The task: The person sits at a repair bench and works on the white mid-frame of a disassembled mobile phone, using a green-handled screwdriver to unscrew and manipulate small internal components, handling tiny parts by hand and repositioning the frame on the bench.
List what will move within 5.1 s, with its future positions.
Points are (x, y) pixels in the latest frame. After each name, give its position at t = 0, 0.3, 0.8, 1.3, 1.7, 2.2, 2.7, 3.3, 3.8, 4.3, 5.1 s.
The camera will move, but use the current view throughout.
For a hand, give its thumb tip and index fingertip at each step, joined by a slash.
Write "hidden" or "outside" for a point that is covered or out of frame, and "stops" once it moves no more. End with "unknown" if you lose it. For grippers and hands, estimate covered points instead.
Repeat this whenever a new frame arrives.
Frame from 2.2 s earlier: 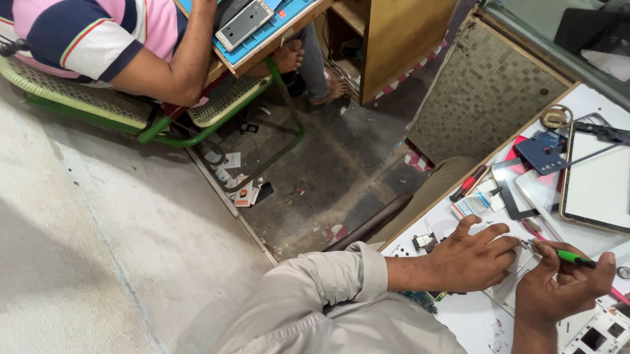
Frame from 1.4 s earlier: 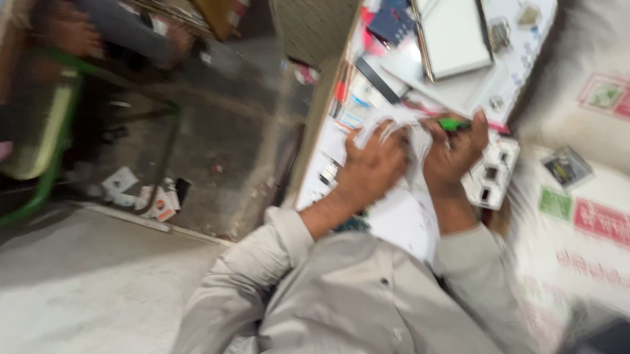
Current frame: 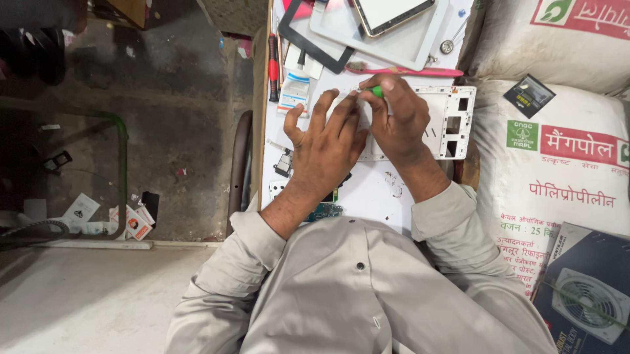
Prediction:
green-handled screwdriver: (375, 90) (370, 85) (379, 87) (369, 92) (372, 91) (371, 94) (368, 92) (386, 85) (385, 85) (413, 81) (431, 70)
white phone mid-frame: (413, 122) (412, 122) (412, 121) (411, 122) (412, 122) (413, 123) (417, 127) (428, 134) (424, 128) (420, 128) (418, 126)
left hand: (359, 130)/(353, 113) (358, 128)/(352, 112) (358, 129)/(351, 113) (356, 130)/(351, 113) (357, 131)/(349, 115) (357, 131)/(350, 115) (358, 131)/(356, 107) (364, 107)/(365, 93) (358, 100)/(361, 91) (358, 96)/(357, 93) (363, 82)/(352, 68)
right hand: (361, 90)/(386, 80) (356, 86)/(375, 74) (364, 87)/(401, 75) (352, 90)/(378, 88) (364, 89)/(379, 82) (360, 91)/(381, 87) (359, 90)/(377, 87) (380, 84)/(402, 71) (377, 84)/(400, 73) (399, 83)/(449, 64) (415, 74)/(467, 42)

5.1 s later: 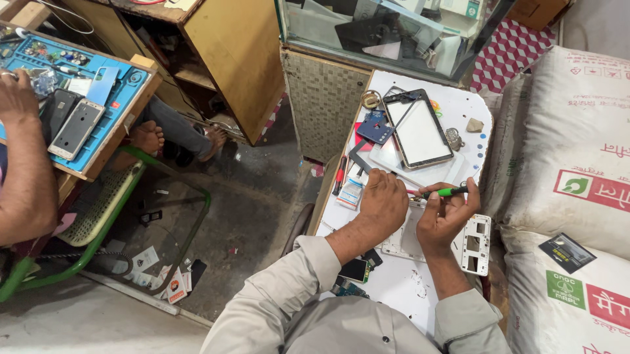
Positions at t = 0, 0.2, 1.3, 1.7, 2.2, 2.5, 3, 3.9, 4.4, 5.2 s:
green-handled screwdriver: (444, 193) (445, 192) (441, 191) (440, 191) (445, 184) (443, 182) (437, 183) (433, 190) stops
left hand: (398, 196)/(391, 186) (397, 197)/(392, 186) (395, 197)/(391, 192) (393, 197)/(391, 192) (388, 194)/(387, 190) (390, 193)/(387, 188) (391, 195)/(386, 185) (388, 195)/(387, 190) (388, 196)/(387, 190) (386, 191)/(384, 188)

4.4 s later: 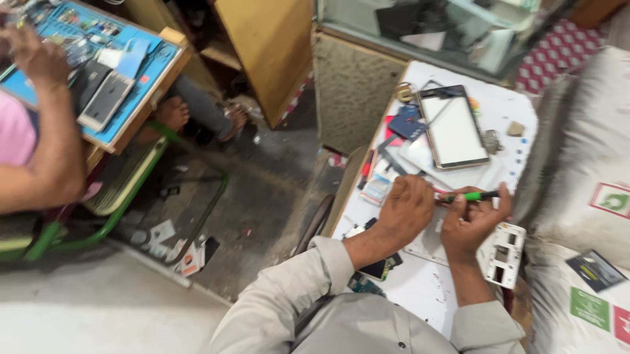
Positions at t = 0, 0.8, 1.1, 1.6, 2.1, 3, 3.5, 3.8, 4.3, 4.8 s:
green-handled screwdriver: (471, 197) (469, 196) (470, 198) (469, 201) (467, 201) (473, 203) (463, 204) (462, 204) (453, 224) (443, 248)
left hand: (421, 201)/(420, 195) (419, 195)/(417, 192) (423, 197)/(421, 194) (420, 200)/(421, 198) (421, 202)/(423, 199) (414, 223)/(412, 222) (420, 253)/(418, 215) (418, 252)/(416, 211) (417, 251)/(416, 208) (416, 252)/(415, 205)
right hand: (460, 196)/(500, 185) (458, 197)/(497, 187) (459, 199)/(500, 185) (456, 201)/(498, 187) (456, 201)/(496, 187) (457, 204)/(503, 193) (445, 201)/(489, 193) (445, 202)/(486, 194) (440, 221)/(464, 221) (429, 239)/(432, 226)

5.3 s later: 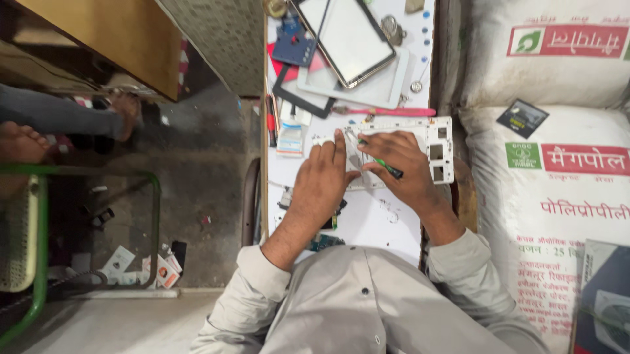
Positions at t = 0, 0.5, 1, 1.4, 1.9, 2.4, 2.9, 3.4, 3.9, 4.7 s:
green-handled screwdriver: (381, 162) (379, 154) (379, 146) (378, 143) hidden hidden hidden hidden hidden hidden
right hand: (361, 170)/(362, 147) (365, 164)/(358, 143) (380, 161)/(359, 136) (368, 147)/(364, 127) (361, 151)/(355, 133) stops

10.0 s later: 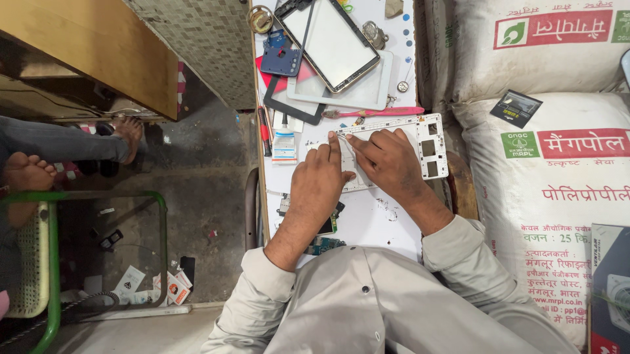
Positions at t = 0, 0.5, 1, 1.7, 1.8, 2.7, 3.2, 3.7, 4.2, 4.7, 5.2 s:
green-handled screwdriver: hidden hidden (402, 122) (559, 171) (540, 171) (488, 156) (487, 162) (481, 161) (473, 169) (478, 154) (465, 152)
white phone mid-frame: (391, 151) (390, 152) (391, 152) (393, 148) (393, 148) (393, 148) (393, 148) (393, 150) (391, 162) stops
left hand: (353, 178)/(331, 134) (352, 178)/(331, 134) (353, 182)/(330, 132) (256, 185)/(254, 177) (249, 189)/(247, 182) (276, 193)/(272, 189) (335, 195)/(330, 189) (338, 190)/(332, 162) (333, 189)/(330, 165) (338, 183)/(338, 167) (358, 182)/(360, 173)
right hand: (356, 153)/(348, 137) (355, 154)/(347, 138) (397, 129)/(396, 109) (569, 181)/(541, 162) (552, 176)/(530, 157) (480, 148)/(471, 145) (475, 151)/(473, 143) (448, 157)/(463, 142) (456, 161)/(454, 158) (460, 146)/(459, 140) (449, 141)/(445, 138)

